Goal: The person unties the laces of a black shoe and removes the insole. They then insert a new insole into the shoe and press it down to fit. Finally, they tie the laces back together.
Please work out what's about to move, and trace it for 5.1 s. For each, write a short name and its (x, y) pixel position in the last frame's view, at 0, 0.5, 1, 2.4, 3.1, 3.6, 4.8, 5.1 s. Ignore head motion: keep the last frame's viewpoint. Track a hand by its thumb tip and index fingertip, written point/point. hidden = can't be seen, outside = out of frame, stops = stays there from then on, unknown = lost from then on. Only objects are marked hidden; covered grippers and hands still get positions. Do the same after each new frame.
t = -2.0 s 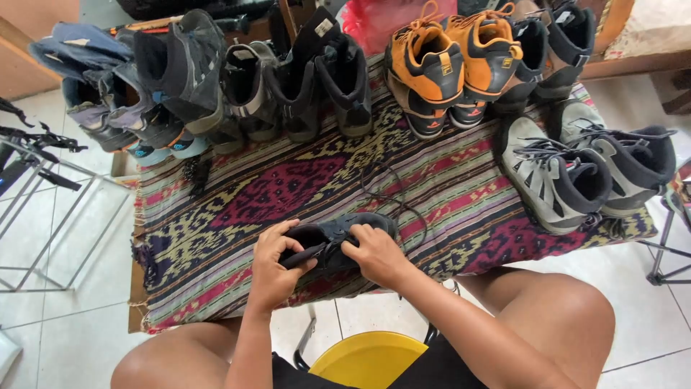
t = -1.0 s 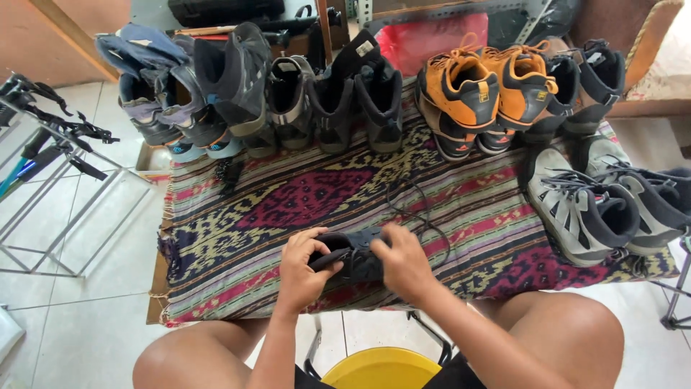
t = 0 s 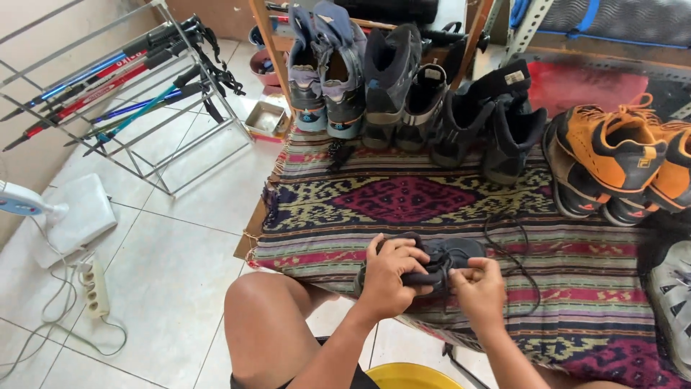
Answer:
black shoelace: (475, 265) (465, 266) (462, 270) (496, 271) (508, 271) (485, 257) (514, 288) (509, 288)
left hand: (431, 290)/(428, 280) (433, 311)/(434, 286) (438, 284)/(445, 287) (459, 303)/(461, 292) (442, 265)/(441, 256) (447, 288)/(454, 264) (427, 282)/(421, 246) (428, 284)/(424, 251)
right hand: (454, 271)/(469, 265) (446, 279)/(458, 271) (457, 278)/(466, 271) (522, 279)/(513, 277) (543, 254)/(523, 257) (465, 288)/(466, 283) (555, 255)/(561, 260) (546, 267)/(551, 267)

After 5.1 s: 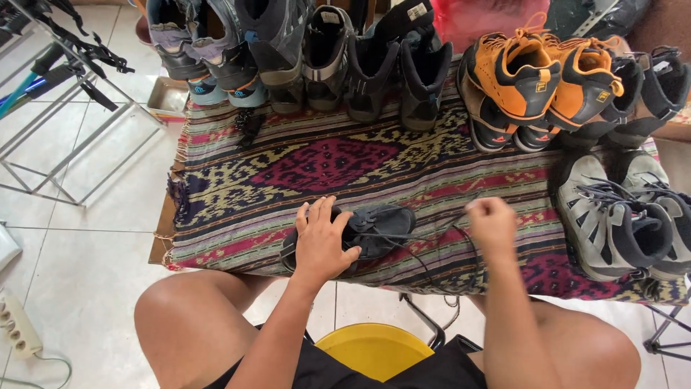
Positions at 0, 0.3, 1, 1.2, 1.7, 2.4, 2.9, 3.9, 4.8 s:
black shoelace: (441, 232) (435, 229) (425, 226) (438, 224) (455, 219) (437, 202) (436, 203) (431, 209) (437, 209)
right hand: (469, 205)/(474, 205) (383, 218)/(384, 209) (431, 208)/(436, 194) (377, 221)/(383, 217) (495, 196)/(498, 202) (415, 208)/(418, 208) (423, 199)/(424, 209) (417, 213)/(419, 206) (403, 222)/(410, 208)

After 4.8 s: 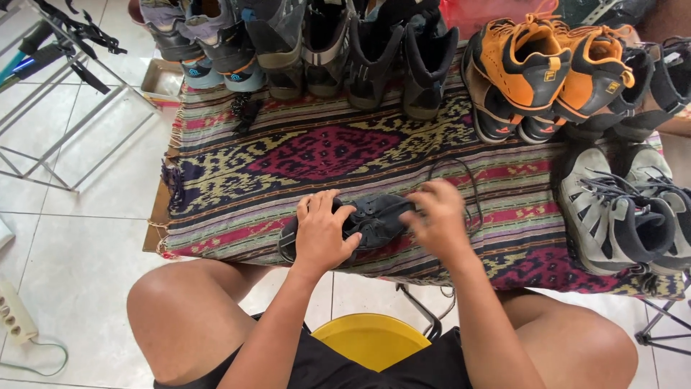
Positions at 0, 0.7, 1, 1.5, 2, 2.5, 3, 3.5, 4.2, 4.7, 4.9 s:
black ankle-high shoe: (349, 225) (349, 225) (348, 225) (347, 227) (323, 201) (311, 199) stops
black shoelace: (437, 200) (448, 204) (444, 212) (444, 206) (457, 207) (436, 201) (425, 201) (429, 207) (416, 219) (447, 223) (442, 223)
left hand: (358, 235)/(352, 212) (358, 233)/(351, 210) (359, 233)/(352, 211) (350, 216)/(347, 216) (307, 191)/(306, 186) (395, 212)/(399, 214) (375, 202)/(383, 207) (385, 218)/(386, 219) (380, 225)/(379, 218) (414, 251)/(421, 255) (393, 236)/(398, 239)
right hand: (402, 213)/(410, 198) (462, 192)/(470, 199) (380, 227)/(388, 224) (417, 207)/(409, 210) (441, 210)/(427, 205) (401, 216)/(394, 215) (393, 197)/(389, 196) (402, 216)/(397, 199) (411, 230)/(405, 225) (392, 271)/(379, 215) (399, 238)/(387, 231)

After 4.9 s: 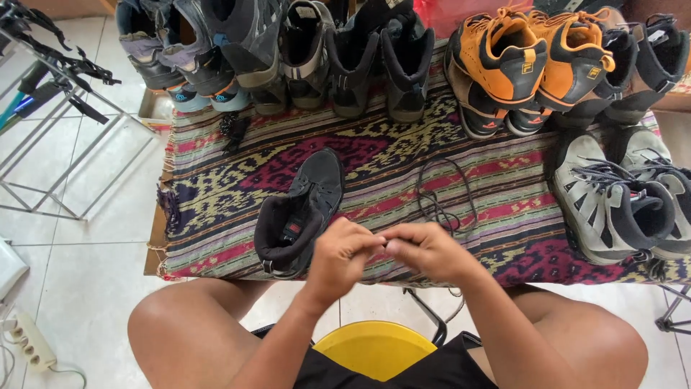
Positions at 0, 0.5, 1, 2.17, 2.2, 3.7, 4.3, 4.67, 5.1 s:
black shoelace: (428, 227) (410, 232) (407, 227) (417, 250) (418, 250) (405, 245) (398, 235) (411, 255) (397, 242)
left hand: (379, 244)/(384, 246) (375, 257)/(371, 225) (395, 253)/(396, 218) (408, 269)/(409, 266) (404, 266)/(406, 263) (401, 275)/(404, 219) (384, 241)/(384, 234) (418, 282)/(418, 278) (390, 245)/(391, 240)
right hand: (387, 245)/(374, 239) (402, 245)/(396, 241) (395, 244)/(381, 249) (385, 292)/(359, 232) (384, 288)/(360, 232) (385, 254)/(376, 255) (412, 239)/(405, 235) (401, 308)/(367, 229) (396, 242)/(382, 234)

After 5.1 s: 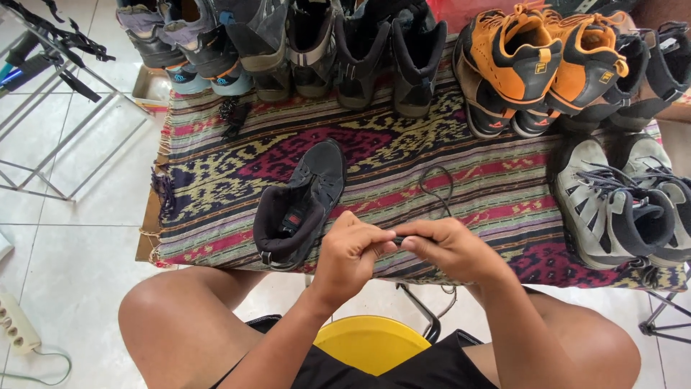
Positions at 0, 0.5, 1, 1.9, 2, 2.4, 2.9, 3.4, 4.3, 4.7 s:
black shoelace: (402, 239) (415, 251) (404, 258) (403, 269) (396, 259) (383, 257) (381, 240) (385, 241) (374, 229) (401, 266)
left hand: (395, 242)/(396, 236) (409, 266)/(407, 221) (394, 261)/(387, 278) (384, 274)/(390, 285) (377, 261)/(387, 269) (376, 258)/(373, 258) (373, 249)/(374, 245) (378, 252)/(389, 248) (362, 237)/(366, 238) (386, 269)/(391, 270)
right hand: (401, 239)/(386, 230) (386, 268)/(384, 269) (394, 263)/(390, 264) (386, 249)/(384, 246) (386, 246)/(385, 253) (386, 264)/(391, 270) (380, 275)/(392, 281) (388, 241)/(378, 236) (378, 251)/(380, 259) (392, 242)/(391, 245)

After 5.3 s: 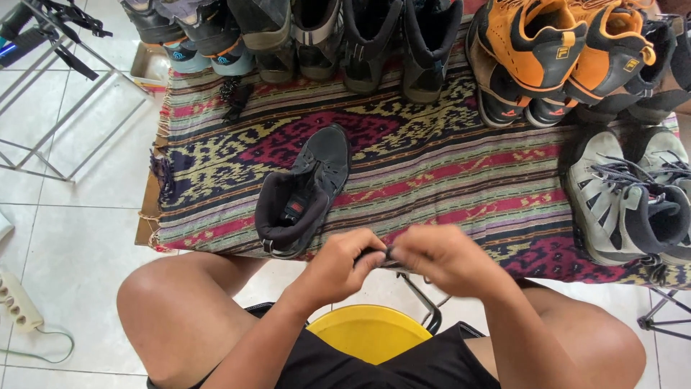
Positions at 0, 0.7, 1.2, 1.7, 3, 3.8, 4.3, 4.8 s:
black shoelace: (387, 256) (403, 267) (381, 251) (380, 220) (386, 254) (399, 264) (389, 220) (392, 223)
left hand: (386, 256)/(384, 251) (388, 269)/(392, 268) (375, 250)/(379, 247) (371, 237)/(365, 236) (382, 259)/(381, 256) (386, 269)/(385, 270) (379, 238)/(377, 236) (377, 238)/(373, 229)
right hand: (396, 255)/(400, 264) (397, 230)/(396, 241) (389, 258)/(390, 268) (385, 245)/(382, 240) (397, 242)/(390, 243) (386, 241)/(382, 242) (375, 233)/(373, 218) (374, 234)/(372, 222)

